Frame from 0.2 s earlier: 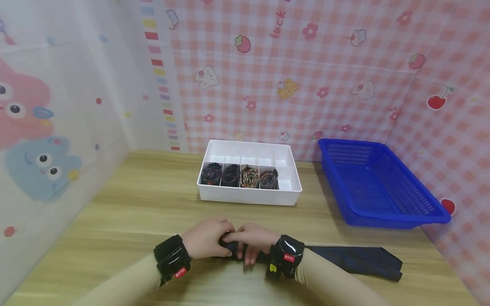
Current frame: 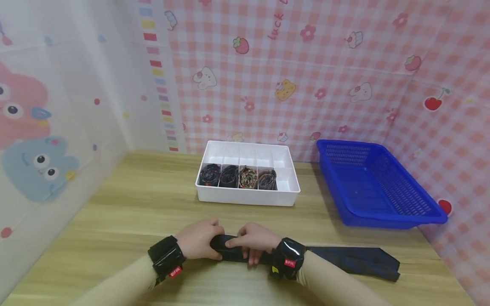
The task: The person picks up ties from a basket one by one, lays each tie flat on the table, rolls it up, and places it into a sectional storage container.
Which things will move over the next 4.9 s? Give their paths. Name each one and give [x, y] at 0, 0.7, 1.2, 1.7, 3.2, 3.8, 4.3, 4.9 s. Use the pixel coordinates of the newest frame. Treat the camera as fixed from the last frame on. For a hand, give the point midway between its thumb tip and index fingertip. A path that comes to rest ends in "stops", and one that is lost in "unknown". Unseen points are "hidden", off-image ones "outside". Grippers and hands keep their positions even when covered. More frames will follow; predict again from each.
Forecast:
dark navy necktie: [228, 248] [219, 249] [225, 241] [235, 247] [245, 248] [241, 248] [250, 250] [259, 257]
left hand: [223, 245] [208, 246] [225, 235] [229, 244] [236, 246] [235, 245] [248, 240] [261, 249]
right hand: [232, 243] [228, 241] [228, 236] [238, 239] [249, 236] [245, 244] [248, 242] [265, 250]

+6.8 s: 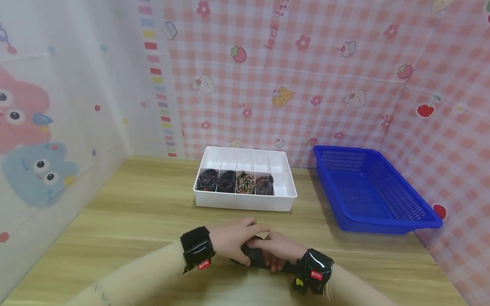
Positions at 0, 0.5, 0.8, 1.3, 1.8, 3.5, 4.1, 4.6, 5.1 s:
dark navy necktie: [255, 254] [250, 253] [234, 249] [239, 251] [243, 243] hidden [287, 173] [285, 180] [283, 188]
left hand: [258, 243] [250, 248] [233, 243] [244, 238] [248, 225] unknown
right hand: [255, 247] [260, 249] [244, 243] [245, 239] [251, 229] [264, 234] [270, 229] [269, 230] [299, 201]

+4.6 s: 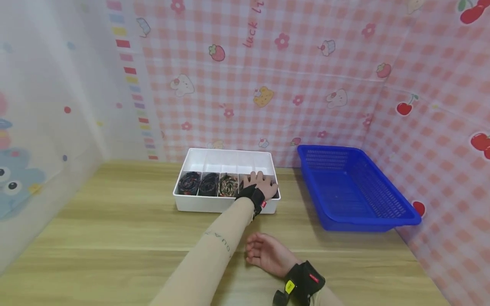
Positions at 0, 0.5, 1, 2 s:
right hand: [251, 233] [283, 202] stops

